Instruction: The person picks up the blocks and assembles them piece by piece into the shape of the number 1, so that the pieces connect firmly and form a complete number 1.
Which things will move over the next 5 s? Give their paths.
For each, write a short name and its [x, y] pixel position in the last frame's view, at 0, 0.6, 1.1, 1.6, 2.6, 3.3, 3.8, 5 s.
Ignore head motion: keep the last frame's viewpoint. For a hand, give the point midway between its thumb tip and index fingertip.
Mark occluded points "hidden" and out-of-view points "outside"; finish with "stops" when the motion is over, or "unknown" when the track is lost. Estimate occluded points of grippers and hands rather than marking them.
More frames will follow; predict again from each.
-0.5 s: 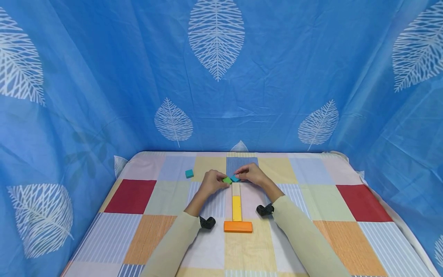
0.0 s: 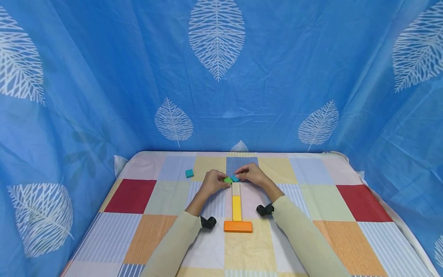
teal square block: [189, 174] [189, 174] [189, 174] [189, 174] [189, 174] [190, 174] [192, 175] [205, 182]
left hand: [231, 181] [232, 181] [229, 179] [227, 176] [190, 165] [188, 167] [190, 172] [204, 181]

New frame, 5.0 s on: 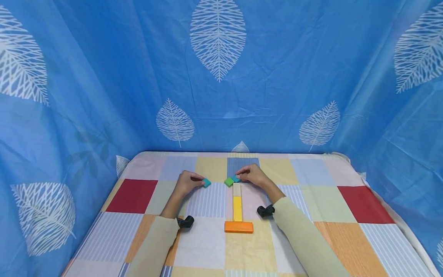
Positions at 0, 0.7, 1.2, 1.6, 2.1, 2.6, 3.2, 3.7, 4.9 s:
teal square block: [206, 182] [214, 185] [217, 187] [219, 186] [221, 187] [224, 188] stops
left hand: [205, 181] [213, 184] [216, 185] [218, 185] [220, 185] [222, 186] stops

